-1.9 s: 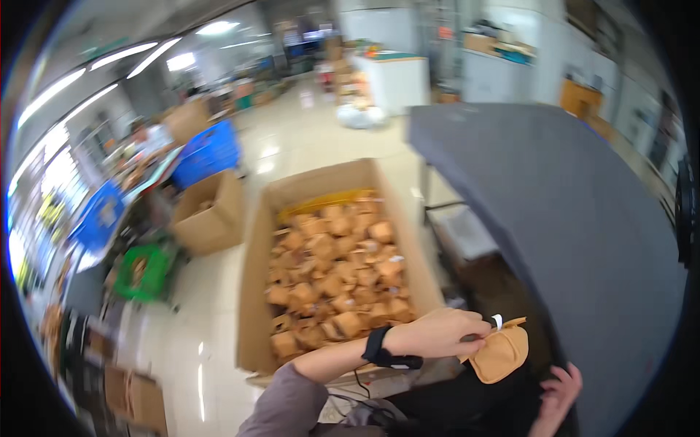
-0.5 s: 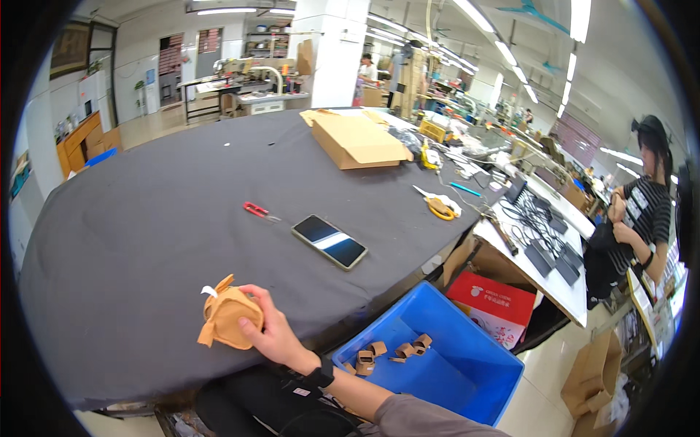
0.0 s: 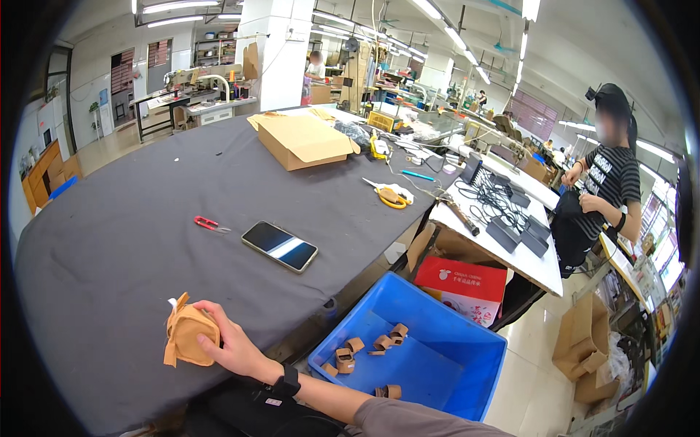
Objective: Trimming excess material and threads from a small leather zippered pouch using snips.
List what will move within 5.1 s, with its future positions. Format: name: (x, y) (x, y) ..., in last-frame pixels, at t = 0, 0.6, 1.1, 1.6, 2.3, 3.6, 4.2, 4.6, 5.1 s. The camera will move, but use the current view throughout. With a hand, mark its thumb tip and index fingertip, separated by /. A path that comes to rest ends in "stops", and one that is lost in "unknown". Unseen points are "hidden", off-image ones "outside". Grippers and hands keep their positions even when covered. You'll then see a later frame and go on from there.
tan leather zippered pouch: (194, 333) (186, 335) (184, 323) (193, 319) (194, 319) (191, 370) (194, 373) (186, 367) (188, 372)
red-handled thread snips: (210, 224) (210, 224) (210, 224) (210, 224) (210, 224) (204, 235) (232, 274) (230, 253) (249, 357)
right hand: (196, 337)/(193, 304) (191, 335)/(188, 304) (191, 320)/(197, 296) (237, 301)/(231, 288) (203, 300)/(198, 282) (221, 233)/(216, 230) (224, 270)/(236, 253) (226, 260)/(240, 254) (239, 373)/(243, 345)

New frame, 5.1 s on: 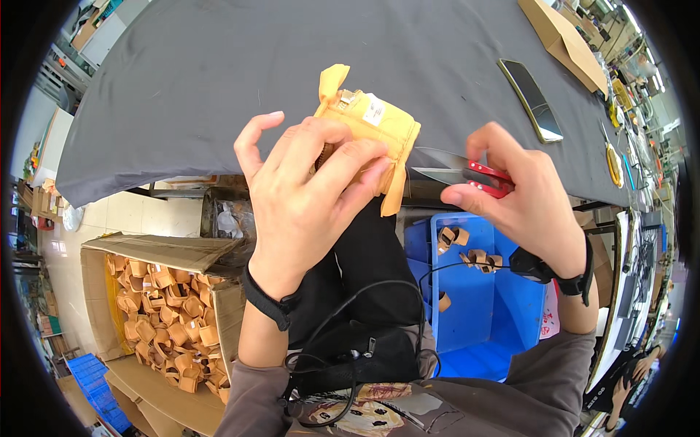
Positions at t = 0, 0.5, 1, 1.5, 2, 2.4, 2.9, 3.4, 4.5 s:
tan leather zippered pouch: (366, 137) (373, 137) (372, 131) (338, 116) (340, 160) (356, 166) (363, 169) (363, 170) (372, 111)
red-handled thread snips: (470, 176) (459, 168) (487, 132) (422, 119) (411, 184) (450, 206) (436, 211) (436, 207) (426, 135)
left hand: (368, 162)/(373, 150) (368, 164)/(376, 149) (361, 151)/(362, 141) (266, 165)/(250, 147) (339, 177)/(326, 122) (353, 172)/(346, 134) (360, 180)/(352, 140) (363, 181)/(355, 142) (386, 124)/(388, 92)
right hand: (448, 185)/(481, 158) (439, 184)/(462, 159) (440, 161)/(464, 136) (367, 130)/(392, 128) (377, 186)/(374, 191) (431, 214)/(443, 195) (415, 220)/(430, 200) (419, 217)/(433, 199) (376, 144)/(394, 103)

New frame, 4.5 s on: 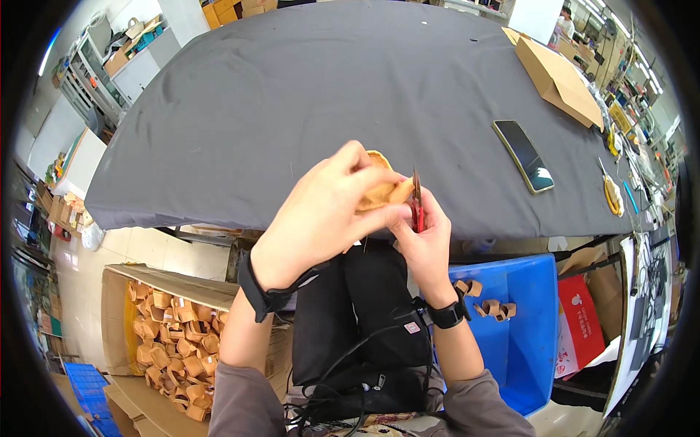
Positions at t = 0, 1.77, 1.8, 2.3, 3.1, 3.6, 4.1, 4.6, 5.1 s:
tan leather zippered pouch: (378, 186) (360, 188) (360, 188) (360, 188) (354, 209) (362, 208) stops
red-handled thread snips: (418, 204) (430, 194) (424, 196) (439, 194) (399, 213) (418, 225) (416, 216) (414, 216) (432, 211)
left hand: (388, 197)/(389, 172) (253, 187)/(247, 189) (241, 192)/(235, 196) (211, 253)/(212, 254) (357, 188)/(353, 166) (368, 184)/(370, 165) (368, 183)/(371, 165) (369, 182)/(372, 165) (372, 207)/(364, 164)
right hand: (383, 211)/(398, 176) (418, 195)/(428, 187) (413, 198)/(423, 187) (429, 200)/(435, 177) (380, 222)/(382, 221) (409, 237)/(417, 212) (415, 225)/(421, 208) (415, 225)/(420, 210) (416, 226)/(424, 201)

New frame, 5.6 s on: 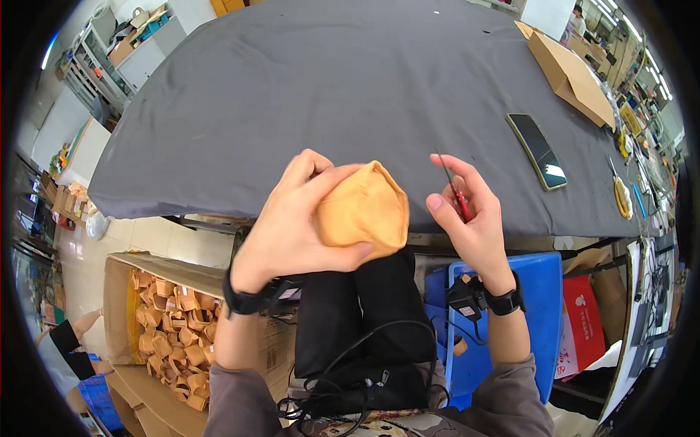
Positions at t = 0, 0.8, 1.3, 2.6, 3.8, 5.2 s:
tan leather zippered pouch: (363, 212) (353, 226) (359, 225) (346, 221) stops
red-handled thread snips: (457, 197) (406, 240) (421, 224) (415, 230) (421, 224) hidden
left hand: (357, 239)/(349, 167) (353, 223)/(352, 181) (343, 218)/(360, 185) (318, 208)/(344, 189) (317, 208)/(344, 188) (322, 208)/(345, 190)
right hand: (426, 199)/(431, 169) (399, 247)/(408, 237) (410, 239)/(425, 214) (399, 246)/(421, 224) (402, 237)/(424, 220) unknown

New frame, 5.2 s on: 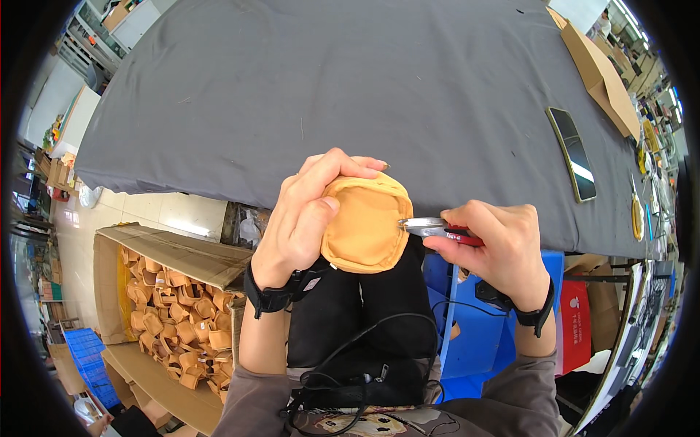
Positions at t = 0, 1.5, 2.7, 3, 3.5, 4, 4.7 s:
tan leather zippered pouch: (365, 223) (387, 238) (389, 195) (391, 198) (392, 203) (403, 199) (378, 184)
red-handled thread snips: hidden (474, 221) (493, 230) (476, 155) (486, 220) (485, 226) (502, 214)
left hand: (336, 204)/(364, 177) (303, 236)/(292, 215) (372, 170)/(388, 162) (382, 194)/(390, 179) (393, 215)/(393, 200) (407, 206)/(405, 201) (384, 207)/(357, 206)

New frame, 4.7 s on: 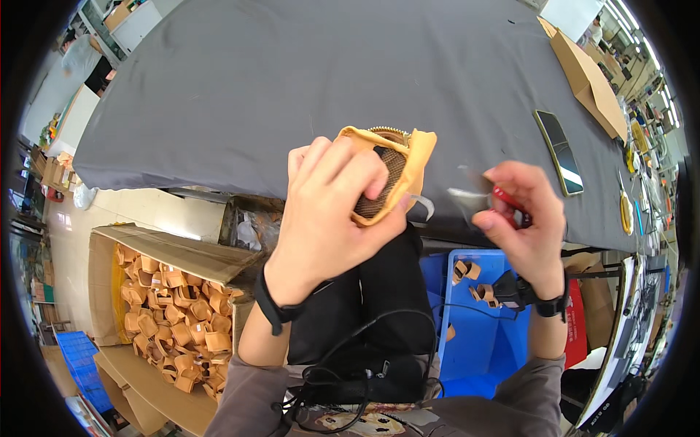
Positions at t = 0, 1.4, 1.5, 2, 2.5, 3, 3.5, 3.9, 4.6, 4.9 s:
tan leather zippered pouch: (385, 175) (359, 170) (359, 170) (364, 172) (362, 172) (376, 174) (396, 185) stops
red-handled thread snips: (494, 200) (392, 166) (394, 167) (398, 173) (397, 172) (431, 190) (443, 194) (450, 193) (449, 181) (452, 183)
left hand: (389, 197)/(367, 193) (332, 156)/(333, 163) (334, 158)/(334, 163) (334, 158)/(335, 163) (336, 160)/(336, 163) (366, 178)/(348, 176) (436, 167)/(423, 144) (447, 162)/(433, 152) (448, 154)/(426, 146) (451, 155)/(428, 149)
right hand: (467, 217)/(491, 171) (380, 177)/(390, 150) (381, 177)/(391, 150) (385, 185)/(395, 158) (380, 184)/(392, 157) (409, 202)/(422, 173) (430, 194)/(435, 176) (443, 194)/(445, 177) (438, 187)/(443, 168) (440, 188)/(446, 171)

